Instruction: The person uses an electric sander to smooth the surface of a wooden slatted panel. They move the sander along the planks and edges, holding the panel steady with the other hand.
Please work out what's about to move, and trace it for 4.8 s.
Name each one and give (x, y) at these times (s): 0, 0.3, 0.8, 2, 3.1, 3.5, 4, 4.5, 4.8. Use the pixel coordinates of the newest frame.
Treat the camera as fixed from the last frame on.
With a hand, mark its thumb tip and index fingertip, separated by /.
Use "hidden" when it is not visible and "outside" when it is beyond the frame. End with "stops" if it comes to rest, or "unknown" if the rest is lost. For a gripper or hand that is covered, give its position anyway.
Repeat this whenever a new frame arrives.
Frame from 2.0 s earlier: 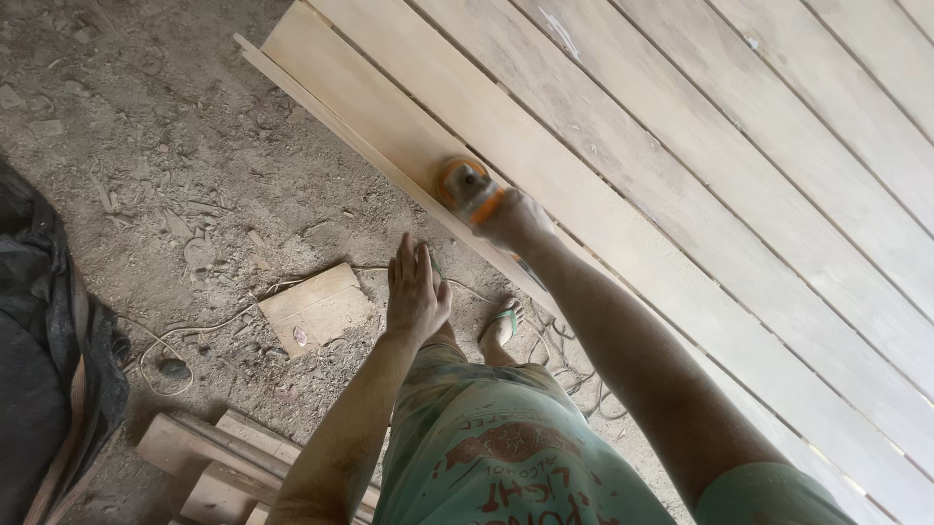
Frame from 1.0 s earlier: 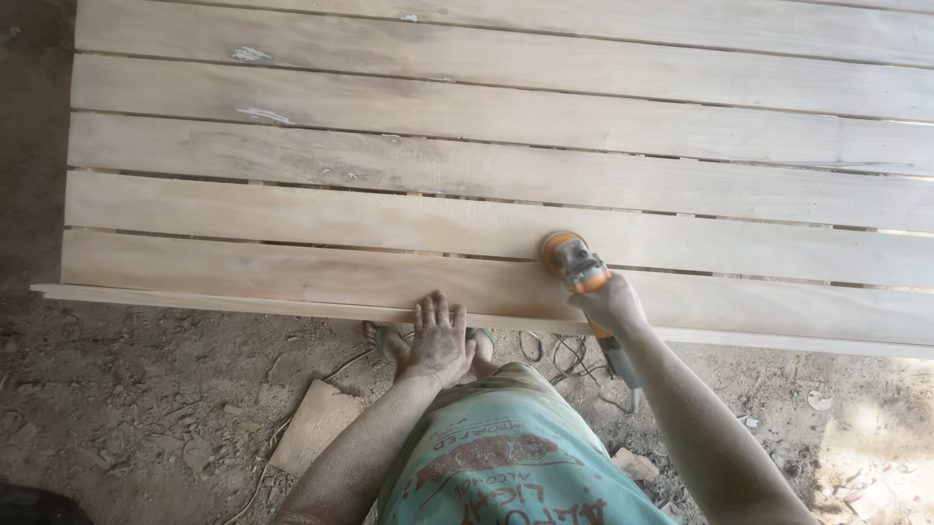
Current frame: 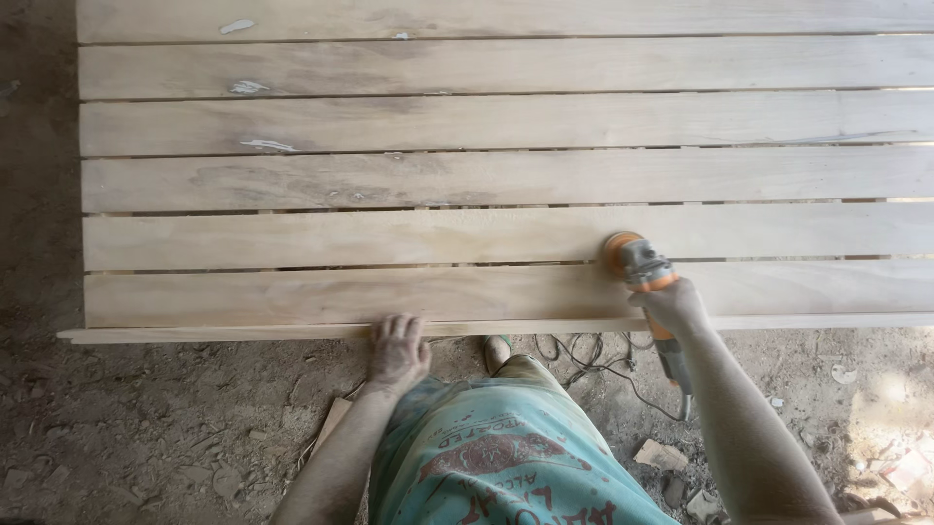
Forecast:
orange and silver electric sander: (654, 283) (491, 286) (399, 294) (306, 286) (298, 274) (469, 442) outside outside (76, 394)
left hand: (422, 341)/(413, 316) (378, 349)/(377, 321) (239, 345)/(231, 318) (151, 351)/(145, 330) (99, 374)/(95, 331) (167, 335)/(178, 319) (208, 296)/(234, 260) (210, 310)/(237, 271) (217, 304)/(241, 265)
right hand: (630, 304)/(644, 298) (478, 311)/(495, 297) (396, 314)/(415, 301) (290, 315)/(319, 299) (285, 301)/(310, 290) (441, 435)/(463, 425) outside (35, 523)/(72, 512) (60, 393)/(88, 380)

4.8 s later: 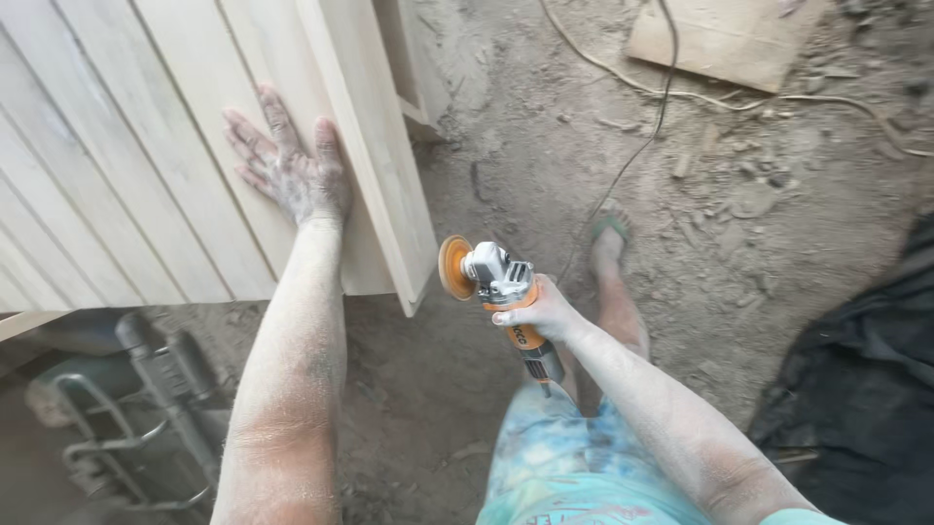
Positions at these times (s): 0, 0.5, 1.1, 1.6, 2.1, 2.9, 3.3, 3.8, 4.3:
orange and silver electric sander: (511, 300) (447, 202) (470, 285) (469, 310) (471, 305) (472, 252) (456, 189) (479, 271) (457, 173)
right hand: (502, 314)/(496, 290) (437, 231)/(430, 198) (454, 301)/(450, 275) (455, 323)/(450, 295) (457, 321)/(454, 300) (458, 270)/(455, 249) (445, 209)/(442, 182) (465, 288)/(461, 266) (445, 193)/(441, 168)

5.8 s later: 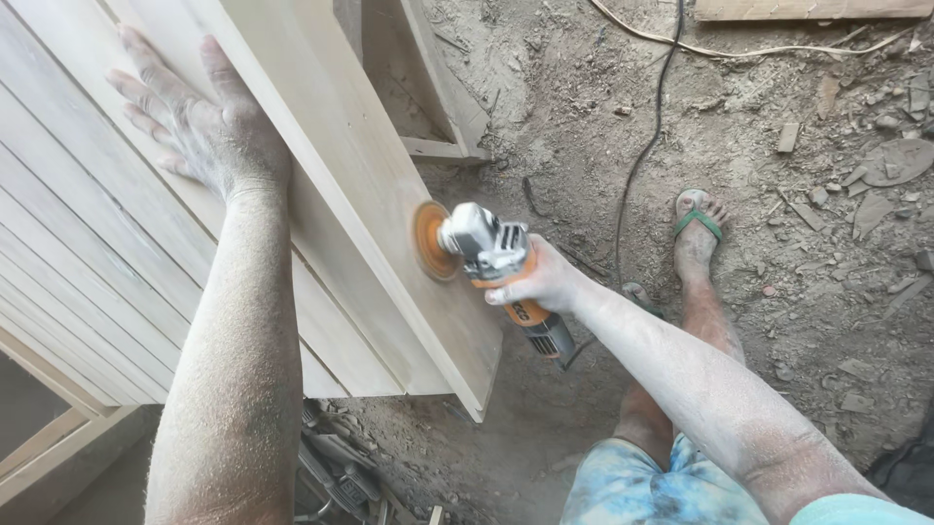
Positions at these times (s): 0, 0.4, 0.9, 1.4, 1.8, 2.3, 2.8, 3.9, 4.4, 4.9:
orange and silver electric sander: (506, 273) (527, 342) (493, 253) (484, 217) (545, 372) (493, 211) (415, 35) (491, 236) outside (488, 237)
left hand: (217, 48)/(124, 36) (215, 42)/(118, 34) (217, 35)/(121, 29) (227, 42)/(128, 34) (216, 32)/(122, 27) (225, 37)/(129, 33) (227, 32)/(130, 30) outside outside outside
right hand: (493, 303)/(483, 269) (516, 372)/(502, 338) (481, 290)/(464, 248) (471, 252)/(456, 207) (533, 380)/(517, 334) (479, 228)/(464, 191) (400, 68)/(386, 24) (483, 269)/(459, 230) (378, 38)/outside (469, 272)/(443, 220)

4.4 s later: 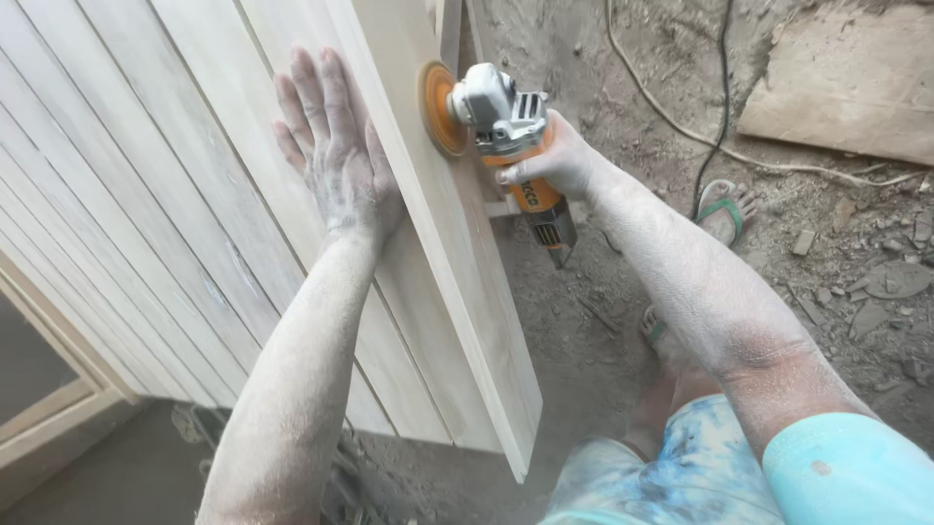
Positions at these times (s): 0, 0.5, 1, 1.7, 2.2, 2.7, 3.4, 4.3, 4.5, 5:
orange and silver electric sander: (517, 147) (557, 343) (538, 308) (559, 321) (558, 367) (561, 359) (479, 90) (521, 214) (498, 91) outside
left hand: (375, 118)/(327, 58) (375, 110)/(329, 54) (372, 114)/(326, 56) (374, 108)/(325, 50) (368, 115)/(325, 58) (373, 115)/(330, 50) outside outside outside outside
right hand: (503, 186)/(488, 140) (539, 371)/(520, 320) (526, 270)/(499, 282) (542, 357)/(527, 305) (544, 332)/(519, 345) (545, 388)/(526, 338) (455, 116)/(431, 49) (511, 176)/(488, 177) (485, 42)/(455, 52) outside

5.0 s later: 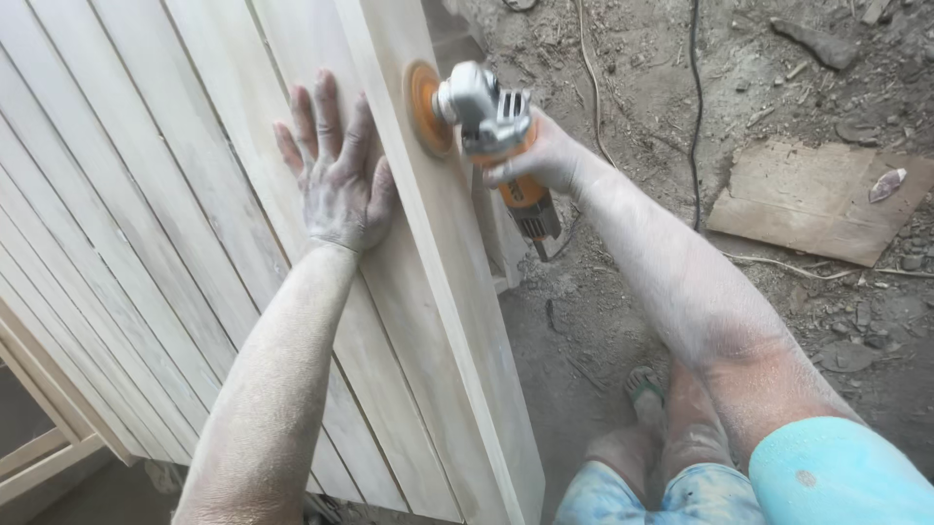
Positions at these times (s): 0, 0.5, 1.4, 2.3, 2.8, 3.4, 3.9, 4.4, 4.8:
orange and silver electric sander: (502, 143) (546, 363) (509, 153) (561, 417) (528, 233) (554, 411) (554, 345) (551, 345) (549, 378)
left hand: (395, 167)/(365, 102) (398, 153)/(367, 86) (394, 153)/(363, 90) (393, 150)/(359, 88) (394, 156)/(359, 88) (391, 159)/(353, 98) (393, 176)/(353, 128) (396, 181)/(352, 135) (400, 185)/(349, 142)
right hand: (488, 190)/(473, 137) (531, 330)/(510, 341) (503, 164)/(477, 123) (561, 430)/(554, 409) (521, 248)/(494, 237) (544, 388)/(527, 398) (543, 375)/(529, 336) (539, 356)/(525, 316) (544, 405)/(532, 366)

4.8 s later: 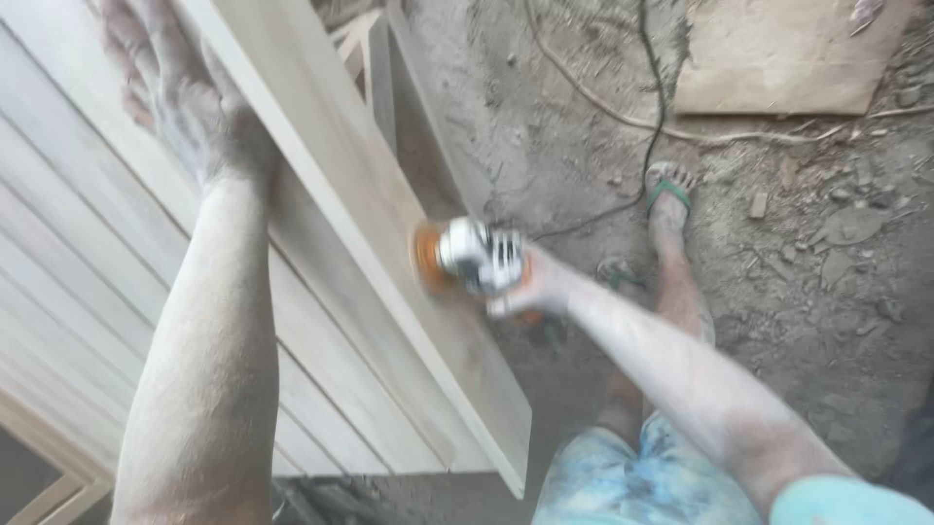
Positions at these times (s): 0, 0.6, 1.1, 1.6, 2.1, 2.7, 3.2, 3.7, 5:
orange and silver electric sander: (496, 271) (477, 212) (489, 250) (456, 153) (419, 83) outside outside outside outside
left hand: (217, 19)/outside (207, 6)/outside (216, 9)/outside outside outside outside outside outside outside
right hand: (494, 301)/(477, 262) (466, 194)/(444, 201) (474, 250)/(450, 235) (445, 154)/(417, 135) (406, 101)/(379, 70) outside outside outside outside

